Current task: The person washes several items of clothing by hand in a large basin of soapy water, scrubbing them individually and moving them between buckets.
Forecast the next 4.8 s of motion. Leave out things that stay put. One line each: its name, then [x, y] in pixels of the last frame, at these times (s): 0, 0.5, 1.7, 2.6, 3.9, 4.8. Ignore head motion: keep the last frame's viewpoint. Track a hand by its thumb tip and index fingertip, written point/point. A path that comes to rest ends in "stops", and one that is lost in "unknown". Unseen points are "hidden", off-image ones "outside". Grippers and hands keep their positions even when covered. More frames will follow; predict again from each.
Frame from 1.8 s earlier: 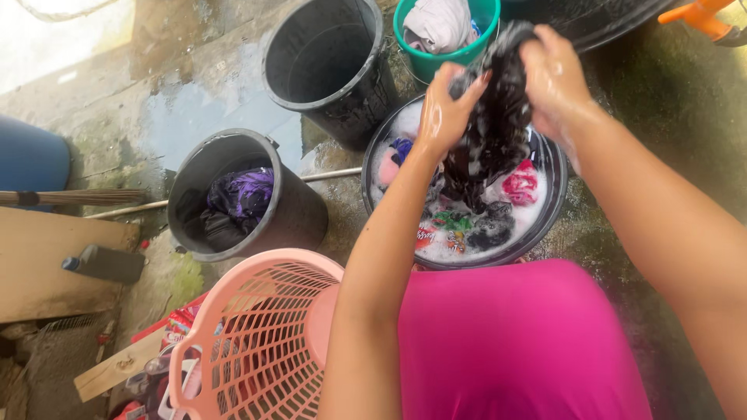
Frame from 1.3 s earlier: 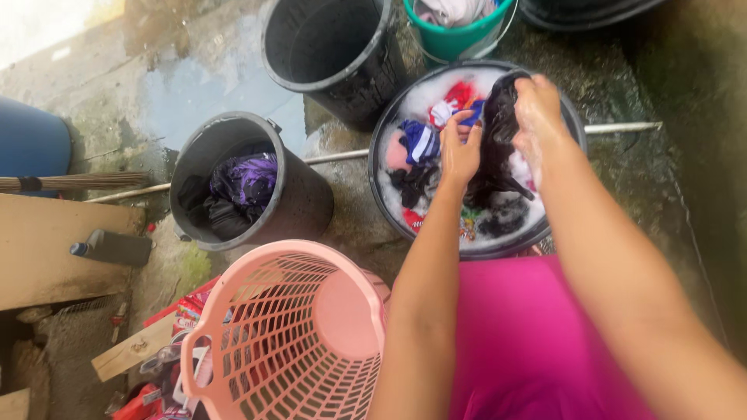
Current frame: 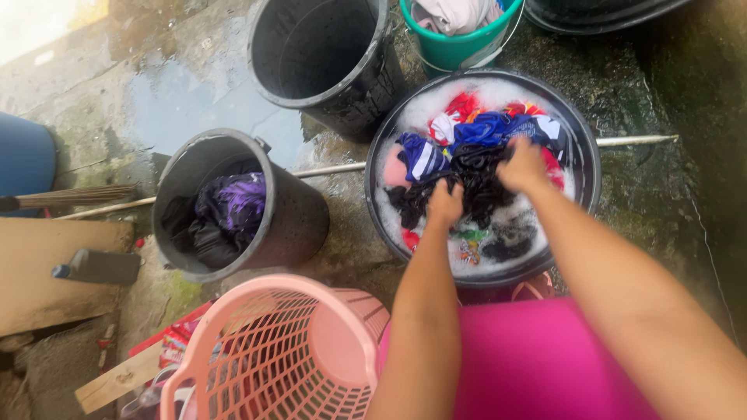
black garment with white lettering: [479, 177] [483, 187] [460, 164] [473, 200] [463, 166] [478, 164]
left hand: [461, 181]/[451, 179] [479, 225]/[477, 216] [445, 133]/[458, 136] [482, 199]/[476, 202] [408, 159]/[430, 149] [459, 161]/[470, 164]
right hand: [499, 166]/[515, 142] [491, 220]/[493, 218] [445, 147]/[458, 144] [487, 204]/[489, 197] [498, 149]/[508, 144] [473, 155]/[481, 155]

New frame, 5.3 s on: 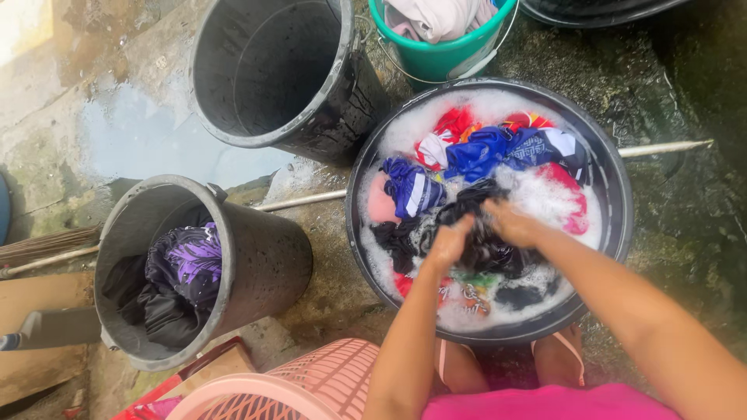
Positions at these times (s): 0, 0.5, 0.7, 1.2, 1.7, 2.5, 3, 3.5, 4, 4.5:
black garment with white lettering: [479, 224] [463, 185] [447, 172] [445, 182] [456, 190] [447, 181] [450, 188] [457, 194] [476, 199] [474, 191]
left hand: [470, 216]/[470, 230] [428, 177]/[442, 164] [384, 171]/[405, 151] [446, 199]/[458, 197] [472, 239]/[461, 242] [391, 172]/[400, 158] [464, 194]/[477, 198] [484, 223]/[479, 223] [444, 180]/[464, 174] [448, 182]/[467, 182]
right hand: [489, 221]/[484, 202] [467, 226]/[491, 162] [491, 213]/[501, 178] [448, 205]/[460, 206] [481, 230]/[488, 216] [499, 209]/[490, 185] [484, 189]/[485, 191] [485, 247]/[488, 234] [487, 219]/[475, 182] [440, 253]/[455, 240]

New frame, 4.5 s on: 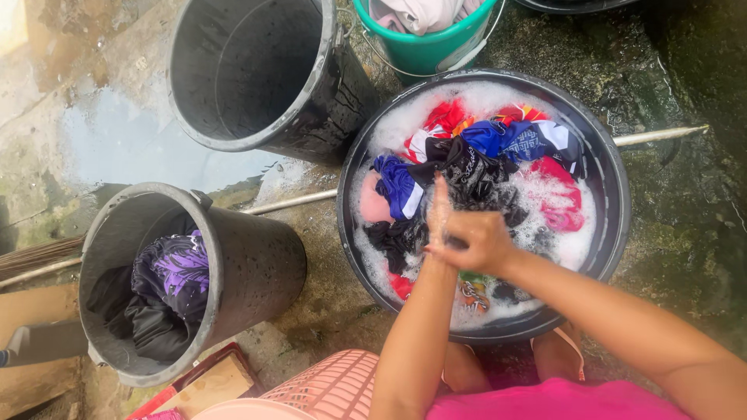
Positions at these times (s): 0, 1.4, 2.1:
black garment with white lettering: [469, 187] [465, 203] [448, 188]
left hand: [442, 178]/[461, 177] [454, 209]/[447, 209] [412, 170]/[437, 159]
right hand: [436, 252]/[451, 238] [480, 207]/[480, 188] [481, 235]/[473, 187]

